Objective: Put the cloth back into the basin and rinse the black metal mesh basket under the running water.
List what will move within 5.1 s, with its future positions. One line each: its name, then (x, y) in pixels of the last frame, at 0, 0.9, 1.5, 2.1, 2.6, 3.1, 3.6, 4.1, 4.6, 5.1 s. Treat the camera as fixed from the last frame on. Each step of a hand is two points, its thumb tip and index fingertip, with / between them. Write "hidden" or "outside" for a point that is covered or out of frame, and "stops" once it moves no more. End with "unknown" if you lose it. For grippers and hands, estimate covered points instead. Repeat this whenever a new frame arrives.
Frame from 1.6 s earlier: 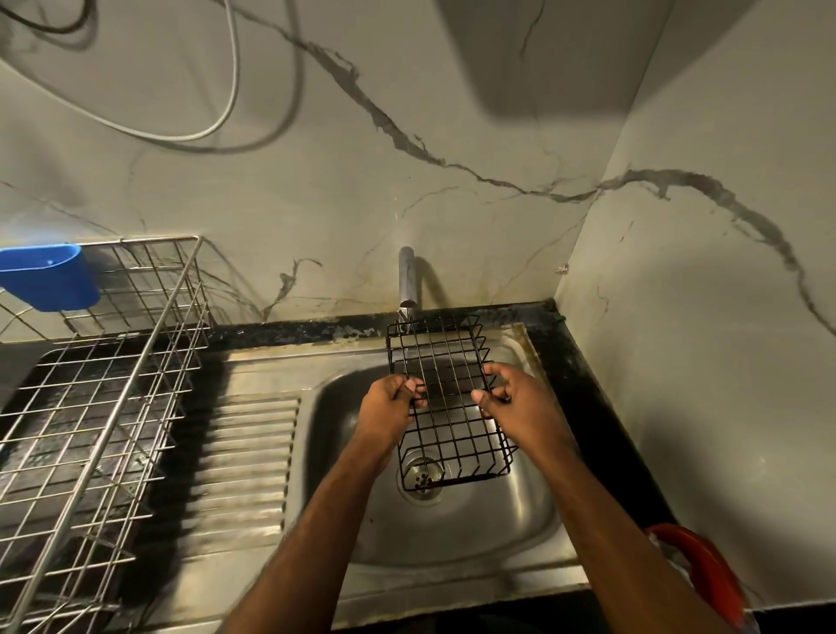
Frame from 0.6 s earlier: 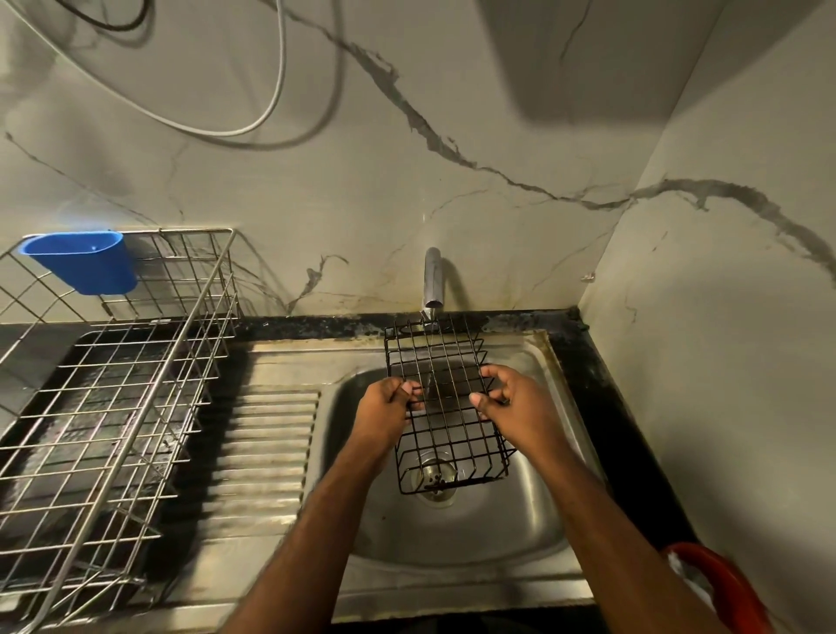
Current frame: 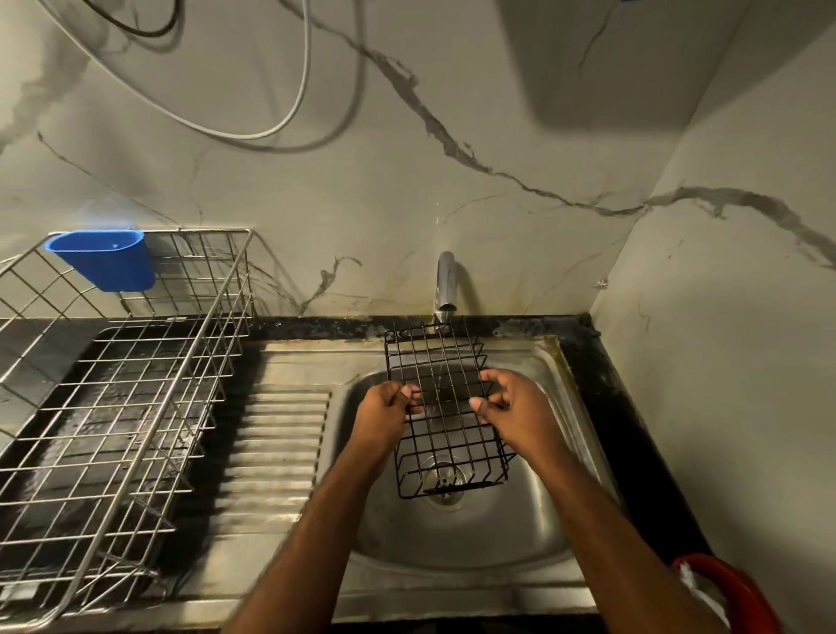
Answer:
black metal mesh basket: (444, 413) (425, 414) (440, 415) (472, 407) (470, 407) (407, 374) (429, 387) (460, 373) (425, 372) (437, 370)
left hand: (404, 387)/(419, 392) (380, 393)/(397, 400) (395, 389)/(409, 397) (428, 365)/(445, 369) (437, 368)/(447, 374) (413, 405)/(430, 397) (426, 431)/(432, 427) (452, 394)/(427, 370) (438, 413)/(447, 410) (437, 425)/(453, 411)
right hand: (474, 401)/(482, 371) (456, 402)/(458, 373) (476, 394)/(477, 372) (504, 379)/(500, 371) (503, 383)/(503, 367) (482, 346)/(493, 336) (471, 388)/(496, 389) (494, 406)/(525, 357) (526, 358)/(516, 348) (519, 361)/(511, 354)

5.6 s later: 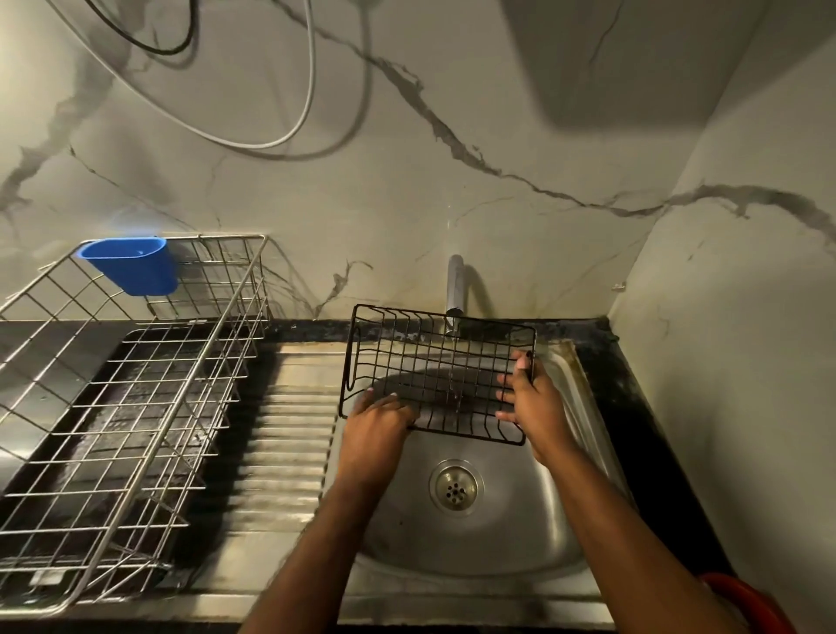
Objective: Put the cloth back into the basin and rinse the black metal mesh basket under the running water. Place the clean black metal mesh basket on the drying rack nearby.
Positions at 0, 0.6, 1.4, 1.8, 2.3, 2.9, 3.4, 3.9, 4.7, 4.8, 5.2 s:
black metal mesh basket: (438, 373) (402, 374) (450, 370) (497, 393) (505, 385) (423, 437) (420, 459) (450, 415) (451, 398) (434, 398) (347, 375)
left hand: (409, 437)/(414, 428) (365, 441)/(382, 437) (410, 427)/(425, 420) (458, 424)/(458, 421) (424, 372)/(450, 375) (370, 380)/(395, 382) (389, 375)/(415, 382) (382, 382)/(413, 389) (406, 381)/(408, 393) (385, 383)/(390, 403) (268, 375)/(287, 388)
right hand: (517, 358)/(507, 355) (473, 346)/(469, 346) (520, 347)/(514, 354) (566, 357)/(564, 365) (566, 397)/(567, 345) (531, 369)/(514, 372) (458, 403)/(449, 441) (459, 410)/(480, 408) (475, 442)/(477, 388) (461, 441)/(463, 386) (417, 348)/(428, 340)

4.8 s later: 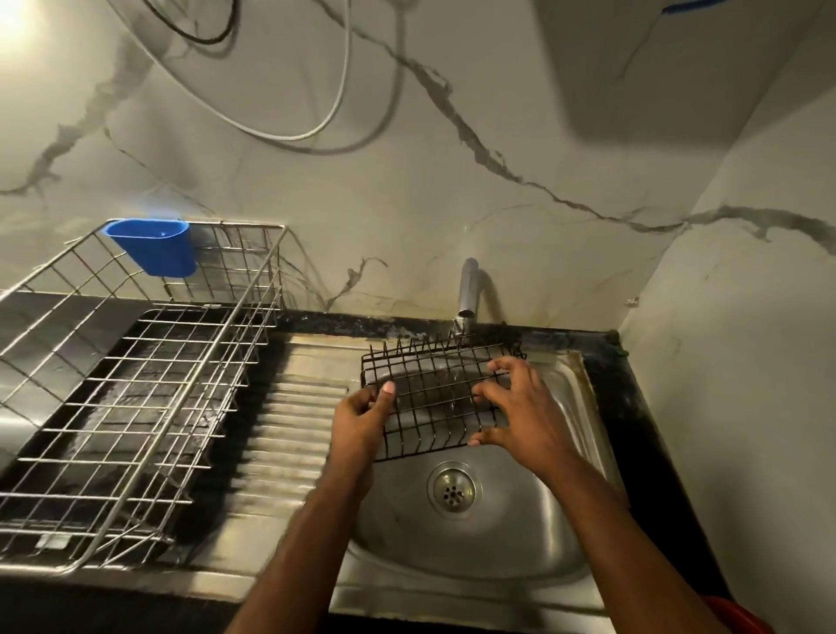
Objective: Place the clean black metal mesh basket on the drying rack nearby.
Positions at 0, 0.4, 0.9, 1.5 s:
black metal mesh basket: (441, 397) (359, 367) (176, 293) (47, 323)
left hand: (395, 379)/(397, 399) (282, 361)/(299, 376) (61, 310)/(86, 310) outside
right hand: (466, 442)/(471, 388) (429, 347)/(440, 339) (267, 254)/(301, 228) (109, 250)/(135, 238)

